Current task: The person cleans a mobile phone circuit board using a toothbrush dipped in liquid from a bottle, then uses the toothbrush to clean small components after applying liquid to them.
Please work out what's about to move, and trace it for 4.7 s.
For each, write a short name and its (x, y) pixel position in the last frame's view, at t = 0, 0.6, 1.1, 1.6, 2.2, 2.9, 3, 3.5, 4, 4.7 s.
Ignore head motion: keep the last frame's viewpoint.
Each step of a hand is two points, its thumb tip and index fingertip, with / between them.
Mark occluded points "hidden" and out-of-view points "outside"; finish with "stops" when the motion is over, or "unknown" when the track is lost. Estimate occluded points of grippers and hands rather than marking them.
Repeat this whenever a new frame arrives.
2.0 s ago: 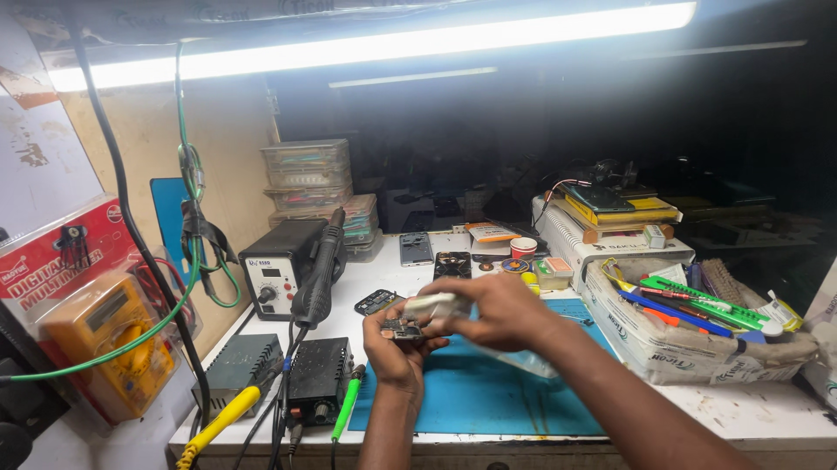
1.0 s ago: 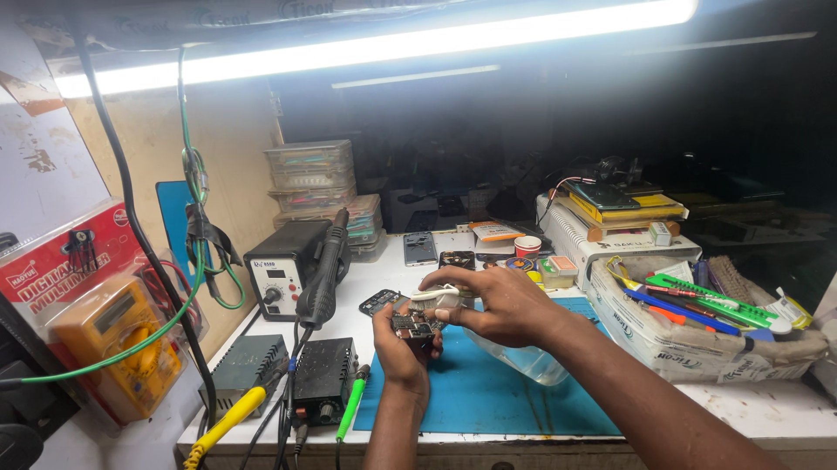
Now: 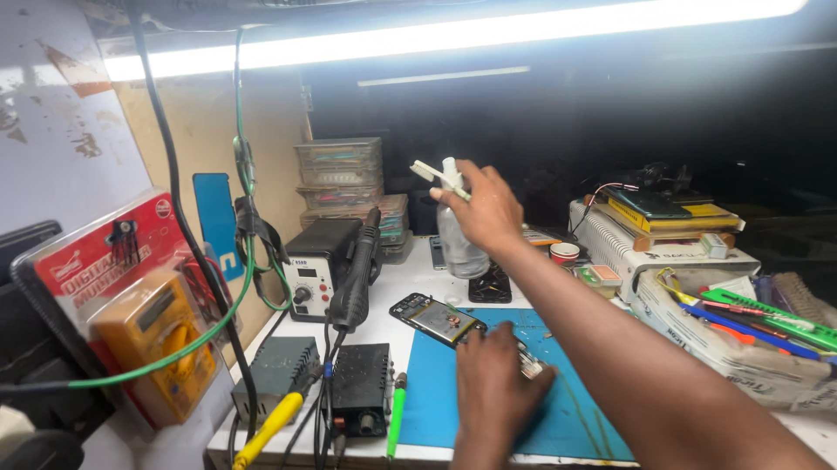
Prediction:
clear spray bottle with white nozzle: (460, 235) (435, 253) stops
white toothbrush: (445, 181) (437, 207) (569, 317) (555, 333) (567, 336) (551, 308) (548, 306) (546, 322) (545, 337) (546, 339)
left hand: (551, 369)/(509, 336) (544, 373)/(514, 358) (528, 365)/(502, 351) (518, 367)/(499, 337) (518, 367)/(494, 325) (520, 366)/(488, 318) (519, 361)/(489, 315) (500, 347)/(476, 305) (485, 335)/(466, 306) (466, 326)/(461, 338)
right hand: (434, 195)/(455, 169) (425, 221)/(449, 196) (559, 318)/(557, 306) (561, 335)/(554, 321) (563, 345)/(556, 334) (563, 315)/(552, 303) (564, 316)/(551, 305) (558, 324)/(554, 320) (553, 340)/(548, 333) (556, 341)/(554, 333)

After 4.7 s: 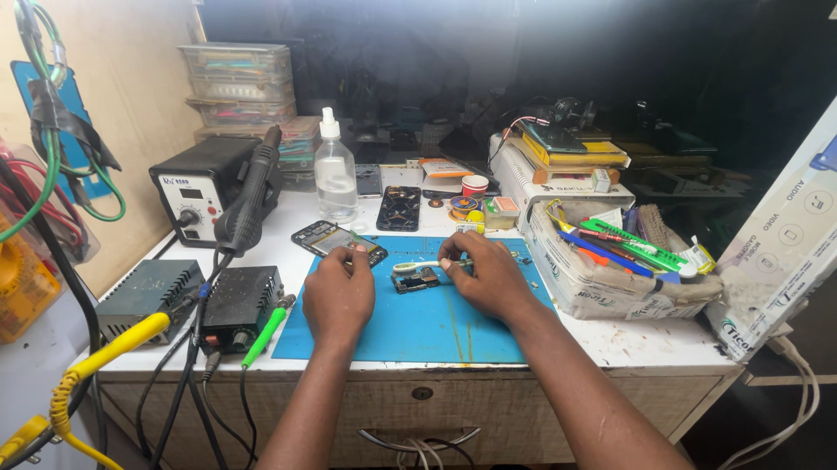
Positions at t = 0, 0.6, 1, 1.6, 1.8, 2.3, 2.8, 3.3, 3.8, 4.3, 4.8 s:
white toothbrush: (438, 264) (440, 262) (441, 263) (442, 265) (441, 265) (443, 266) (441, 274) (448, 276) (432, 284) (441, 289) (455, 284)
left hand: (361, 249)/(359, 262) (372, 261)/(366, 268) (404, 309)/(383, 279) (410, 305)/(385, 280) (413, 300)/(388, 281) (410, 301)/(389, 289) (409, 303)/(392, 288) (405, 306)/(393, 285) (405, 307)/(388, 283) (403, 309)/(390, 282) (398, 310)/(391, 286)
right hand: (446, 266)/(447, 259) (449, 264)/(451, 259) (451, 264)/(452, 259) (450, 266)/(452, 261) (450, 267)/(451, 261) (449, 268)/(451, 262) (449, 273)/(453, 267) (454, 281)/(457, 274) (446, 282)/(446, 279) (451, 284)/(456, 280) (462, 286)/(466, 282)

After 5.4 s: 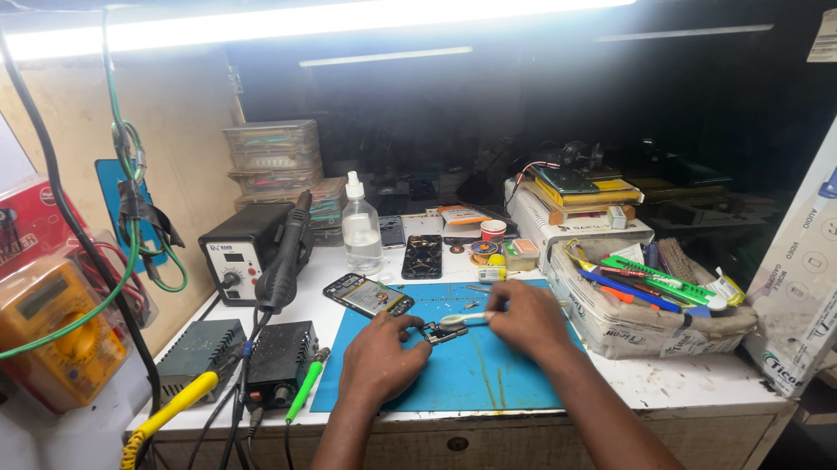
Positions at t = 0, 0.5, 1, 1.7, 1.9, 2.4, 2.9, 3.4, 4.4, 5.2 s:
white toothbrush: (481, 316) (469, 328) (484, 312) (466, 318) (469, 316) (470, 317) (475, 313) (469, 314) (469, 315) (493, 292)
right hand: (485, 319)/(487, 315) (483, 323)/(487, 319) (488, 319)/(492, 314) (477, 320)/(479, 316) (476, 319)/(480, 314) (479, 317)/(482, 314) (479, 318)/(483, 313) (471, 321)/(476, 317) (470, 324)/(475, 319) (503, 297)/(495, 287)

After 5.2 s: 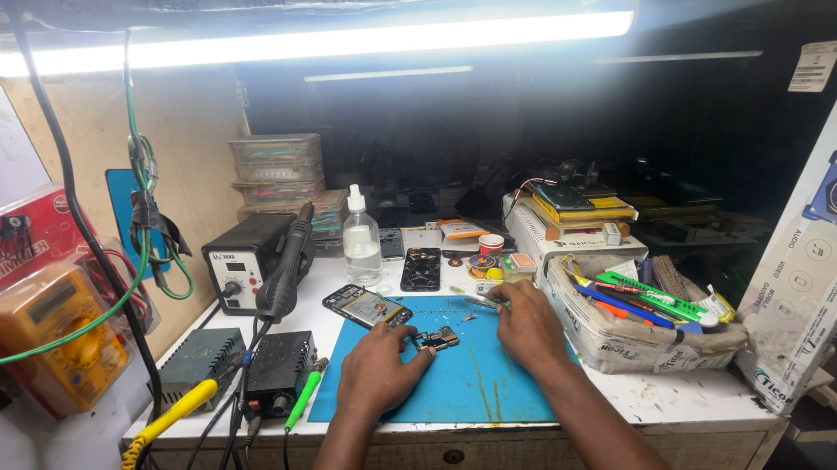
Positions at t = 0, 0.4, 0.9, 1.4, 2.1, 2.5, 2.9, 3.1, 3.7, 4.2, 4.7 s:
white toothbrush: (490, 304) (479, 306) (483, 303) (482, 303) (480, 302) (477, 302) (482, 304) (477, 302) (486, 306) (473, 305) (467, 282)
phone circuit board: (435, 339) (429, 335) (436, 343) (426, 301) (425, 301) (426, 292) (383, 295) (385, 297) (407, 306) (434, 335) (432, 340)
black smartphone with white rim: hidden hidden hidden hidden hidden (468, 363) (468, 363) (468, 363) (512, 342) (523, 336) (523, 336)
left hand: (429, 355)/(412, 337) (419, 354)/(409, 332) (417, 345)/(414, 338) (409, 308)/(416, 281) (438, 310)/(406, 278) (438, 301)/(413, 268) (402, 286)/(366, 276) (404, 292)/(369, 279) (423, 307)/(396, 282) (439, 350)/(432, 299) (428, 355)/(416, 310)
right hand: (500, 309)/(492, 300) (488, 309)/(481, 293) (502, 308)/(495, 295) (501, 308)/(493, 296) (495, 310)/(487, 299) (494, 313)/(490, 299) (490, 300)/(493, 290) (467, 309)/(480, 303) (505, 362)/(525, 324) (488, 311)/(488, 296) (483, 282)/(475, 275)

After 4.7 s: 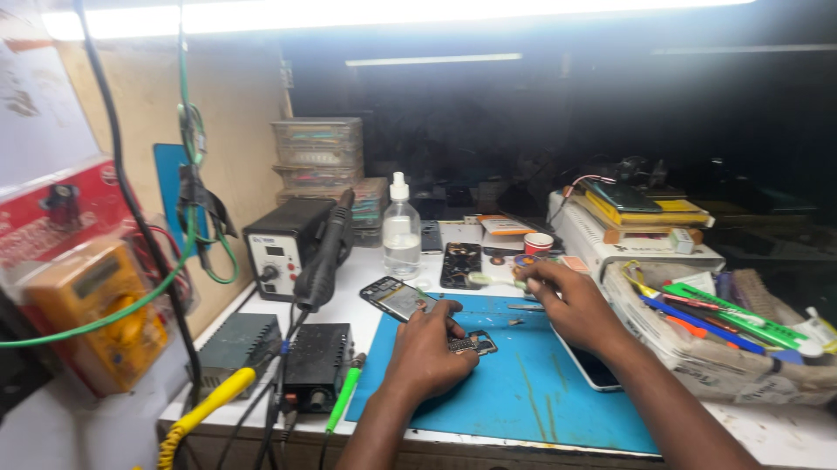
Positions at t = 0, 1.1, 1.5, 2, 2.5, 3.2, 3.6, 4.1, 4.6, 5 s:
white toothbrush: (514, 283) (492, 328) (503, 322) (516, 332) (538, 289) (538, 280) (538, 282) (538, 280) (530, 286) (521, 329)
phone circuit board: (473, 343) (473, 341) (471, 344) (467, 341) (462, 332) (453, 335) (458, 334) (474, 375) (471, 380) (471, 357)
left hand: (469, 359)/(457, 310) (454, 359)/(446, 313) (456, 360)/(444, 313) (458, 360)/(446, 314) (457, 357)/(450, 315) (439, 336)/(464, 330) (457, 341)/(449, 322) (456, 364)/(482, 352) (470, 396)/(473, 367) (475, 369)/(467, 340)
right hand: (531, 284)/(521, 276) (511, 327)/(497, 323) (519, 323)/(510, 322) (532, 326)/(523, 324) (558, 290)/(553, 286) (556, 287)/(550, 281) (555, 286)/(550, 282) (554, 285)/(548, 281) (544, 289)/(538, 284) (530, 322)/(525, 322)

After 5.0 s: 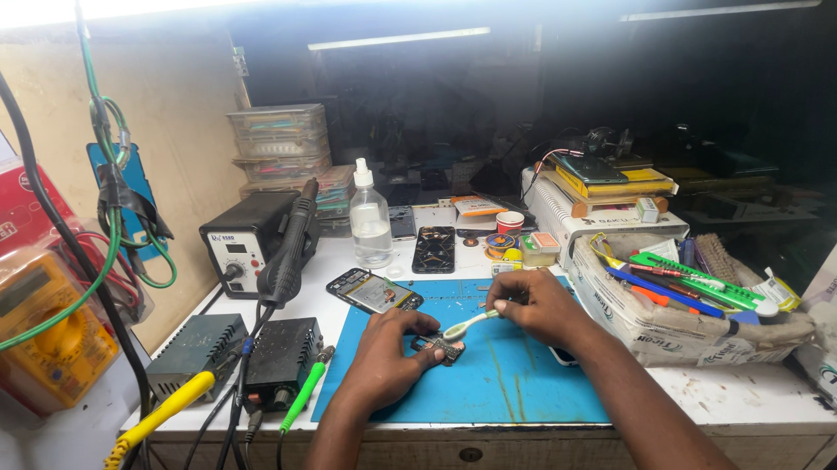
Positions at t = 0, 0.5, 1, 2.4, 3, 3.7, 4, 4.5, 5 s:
white toothbrush: (487, 316) (490, 330) (506, 275) (489, 284) stops
phone circuit board: (439, 347) (435, 350) (416, 316) (367, 250) (373, 245) (409, 246) (410, 245) (423, 247) (445, 244)
left hand: (443, 360)/(435, 331) (444, 362)/(436, 332) (414, 316)/(411, 304) (364, 257)/(376, 243) (379, 253)/(356, 235) (397, 245)/(396, 234) (403, 245)/(403, 236) (405, 247)/(416, 241) (430, 249)/(430, 246)
right hand: (499, 308)/(494, 308) (504, 313)/(500, 313) (520, 271)/(515, 270) (480, 285)/(481, 272) (393, 298)/(400, 295) (447, 261)/(453, 257) (455, 255)/(458, 250) (450, 254)/(450, 249) (442, 265)/(444, 261)

